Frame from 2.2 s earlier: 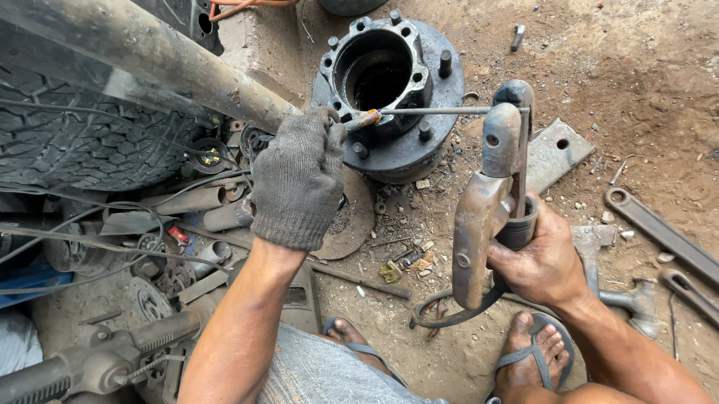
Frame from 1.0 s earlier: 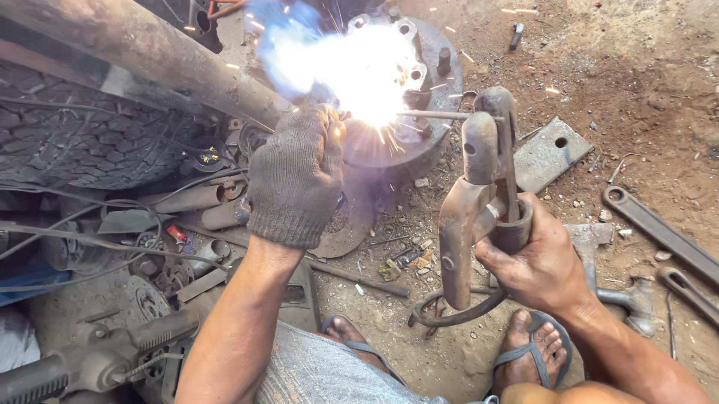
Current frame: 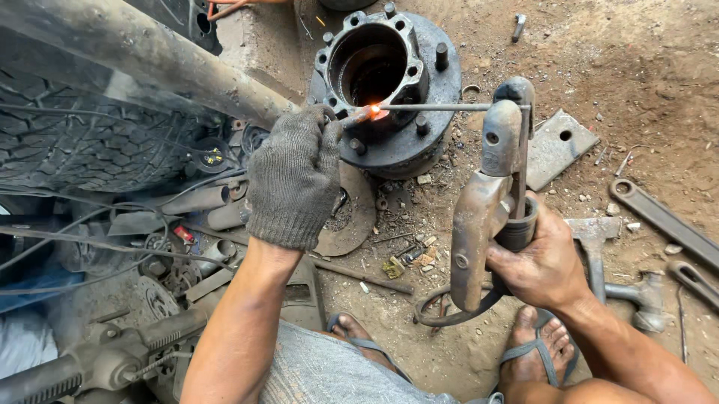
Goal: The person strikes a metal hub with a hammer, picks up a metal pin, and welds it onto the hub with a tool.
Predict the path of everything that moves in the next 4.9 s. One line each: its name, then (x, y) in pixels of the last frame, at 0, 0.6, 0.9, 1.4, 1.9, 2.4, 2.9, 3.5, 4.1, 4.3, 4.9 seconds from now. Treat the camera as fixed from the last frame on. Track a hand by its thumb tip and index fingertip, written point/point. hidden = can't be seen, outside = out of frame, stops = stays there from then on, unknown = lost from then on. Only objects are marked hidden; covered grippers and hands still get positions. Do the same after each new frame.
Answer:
welding electrode holder with rod: (494, 200) (491, 200) (488, 199) (484, 199) (492, 200) (488, 197) (482, 193) (613, 189) (503, 233) (500, 236) (489, 224)
short metal pin: (358, 117) (355, 119) (356, 119) (356, 118) (357, 117) (356, 117) (356, 119) (344, 97) (326, 104) (338, 101) (344, 100)
left hand: (336, 132)/(328, 120) (334, 133)/(327, 126) (335, 134)/(328, 122) (326, 138)/(326, 140) (333, 131)/(332, 131) (330, 129)/(331, 121) (327, 121)/(324, 113) (330, 116)/(332, 101) (313, 123)/(314, 103) (325, 116)/(318, 98) (332, 125)/(325, 96)
right hand: (484, 251)/(494, 219) (481, 250)/(494, 226) (479, 248)/(490, 224) (481, 250)/(491, 231) (486, 253)/(499, 221) (478, 247)/(493, 220) (475, 243)/(489, 230) (528, 233)/(552, 217) (460, 281)/(473, 280) (455, 287)/(479, 274) (451, 269)/(473, 256)

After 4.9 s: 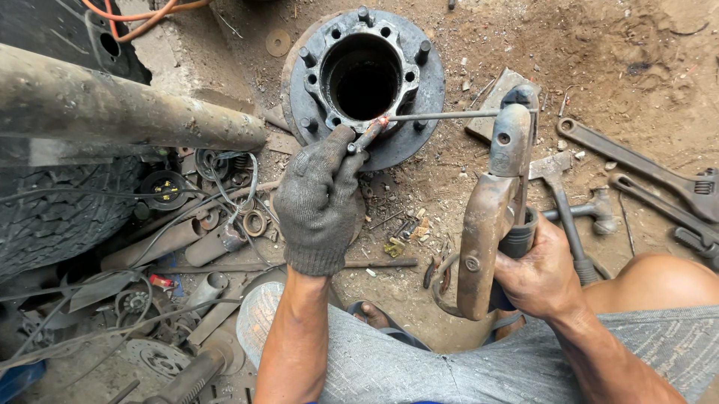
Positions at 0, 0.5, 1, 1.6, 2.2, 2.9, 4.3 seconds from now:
welding electrode holder with rod: (500, 204) (493, 203) (503, 205) (487, 207) (505, 202) (484, 205) (483, 201)
left hand: (359, 161)/(348, 135) (319, 103)/(300, 107) (365, 166)/(350, 149) (359, 163)/(351, 145) (364, 162)/(358, 149) stops
right hand: (479, 252)/(493, 235) (466, 260)/(482, 248) (485, 256)/(494, 239) (473, 252)/(487, 238) (484, 254)/(501, 239) (477, 250)/(492, 237) (474, 247)/(488, 230)

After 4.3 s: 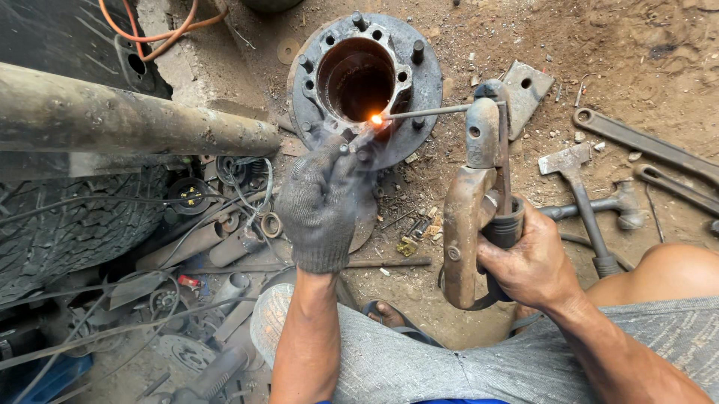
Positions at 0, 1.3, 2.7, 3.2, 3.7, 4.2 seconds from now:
welding electrode holder with rod: (480, 196) (483, 201) (495, 194) (476, 198) (470, 198) (493, 198)
left hand: (350, 159)/(341, 148) (351, 160)/(342, 150) (331, 174)/(333, 171) (347, 173)/(339, 162) (342, 160)/(313, 159) (352, 159)/(329, 153)
right hand: (472, 243)/(486, 226) (471, 247)/(486, 232) (477, 247)/(491, 230) (472, 247)/(484, 230) (471, 245)/(481, 226) (480, 255)/(491, 232)

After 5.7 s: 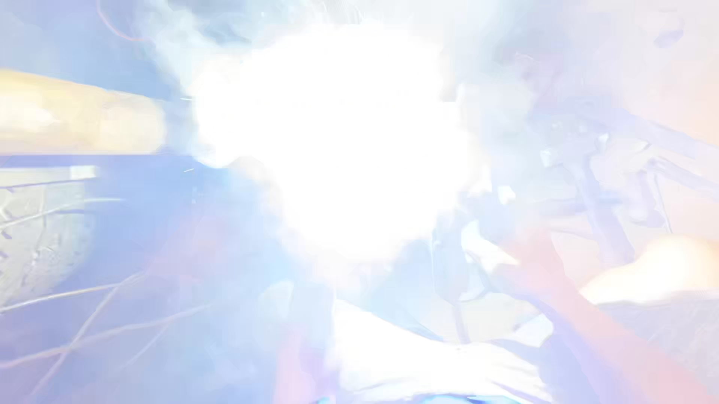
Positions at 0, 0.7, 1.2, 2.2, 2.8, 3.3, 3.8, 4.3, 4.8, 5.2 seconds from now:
welding electrode holder with rod: (466, 193) (469, 191) (464, 196) (471, 190) (460, 191) (481, 184) (464, 192) (459, 193) (473, 188) (461, 187)
left hand: (346, 162)/(336, 156) (342, 155)/(344, 160) (344, 151)/(337, 142) (344, 153)/(336, 142) (344, 157)/(335, 151) (344, 156)/(341, 155) (342, 155)/(334, 148) (331, 177)/(326, 169) (344, 154)/(336, 147) (343, 156)/(333, 148)
right hand: (465, 239)/(476, 230) (468, 238)/(476, 218) (461, 241)/(469, 221) (466, 242)/(477, 225) (461, 238)/(469, 225) (473, 237)/(481, 219) (457, 238)/(466, 220) (463, 245)/(473, 227) (462, 237)/(475, 219) (458, 235)/(466, 215)

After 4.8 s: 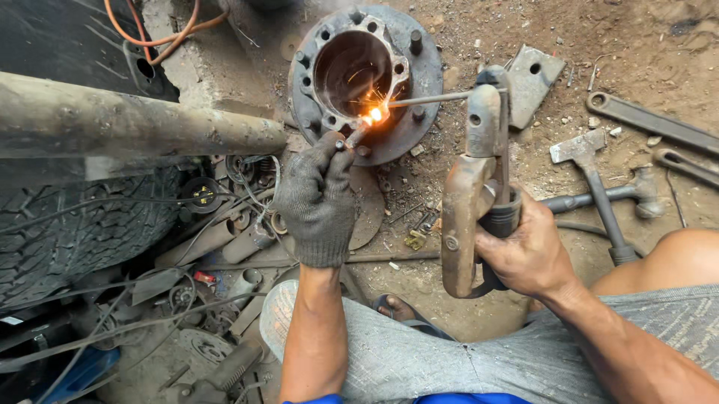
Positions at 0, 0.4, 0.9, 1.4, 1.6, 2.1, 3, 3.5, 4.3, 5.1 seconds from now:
welding electrode holder with rod: (479, 185) (467, 185) (461, 184) (469, 183) (468, 184) (463, 186) (469, 184) (462, 185) (448, 193) (473, 188)
left hand: (348, 153)/(340, 145) (346, 154)/(337, 147) (336, 161)/(335, 143) (345, 152)/(332, 144) (347, 153)/(335, 145) (347, 165)/(342, 163) (344, 155)/(334, 145) stops

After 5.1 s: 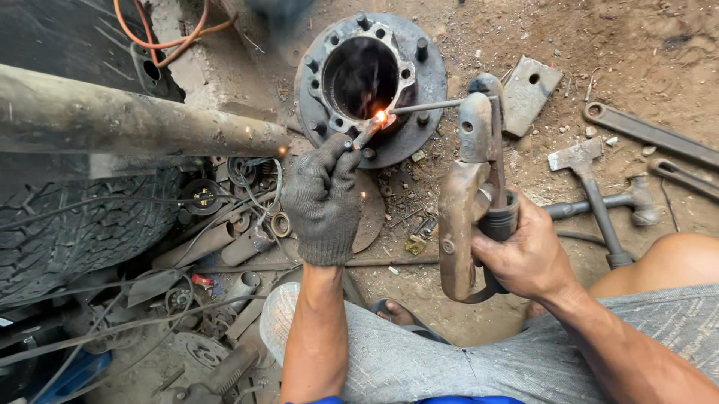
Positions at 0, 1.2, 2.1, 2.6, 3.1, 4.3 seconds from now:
welding electrode holder with rod: (475, 189) (483, 183) (464, 190) (469, 191) (462, 195) (459, 196)
left hand: (355, 153)/(345, 145) (263, 169)/(263, 151) (252, 165)/(246, 145) (240, 169)/(219, 152) (246, 168)/(223, 150) (243, 165)/(226, 151)
right hand: (472, 237)/(483, 222) (470, 233)/(483, 217) (458, 239)/(466, 227) (458, 240)/(472, 223) (451, 237)/(465, 225) (447, 238)/(462, 229)

